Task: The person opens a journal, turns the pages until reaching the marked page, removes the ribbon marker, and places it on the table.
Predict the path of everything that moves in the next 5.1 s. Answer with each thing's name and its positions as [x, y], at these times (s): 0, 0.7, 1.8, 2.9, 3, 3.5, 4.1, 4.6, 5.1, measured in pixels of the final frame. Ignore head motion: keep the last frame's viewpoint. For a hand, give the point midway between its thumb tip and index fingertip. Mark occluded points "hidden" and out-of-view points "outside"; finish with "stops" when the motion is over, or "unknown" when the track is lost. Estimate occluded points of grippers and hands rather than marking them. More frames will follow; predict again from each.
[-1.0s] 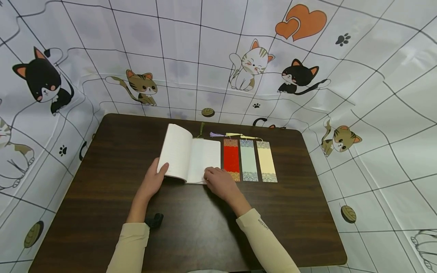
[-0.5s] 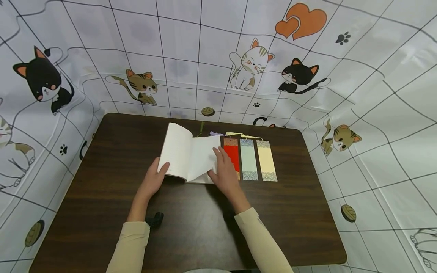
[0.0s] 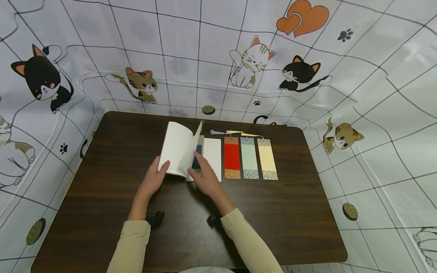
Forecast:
brown journal with white pages: [189, 154] [189, 154] [188, 153] [190, 154] [190, 154] [190, 154] [191, 153] [194, 153] [203, 154]
blue and green tasseled bookmark: [199, 151] [199, 151] [195, 153] [231, 147] [239, 147] [275, 151] [282, 157] stops
left hand: [166, 157] [166, 155] [166, 156] [168, 156] [168, 156] [169, 156] [171, 155] [179, 153] [202, 160]
right hand: [190, 159] [177, 166] [201, 150] [236, 146] [244, 147] [279, 151] [287, 159] [288, 160] [268, 160]

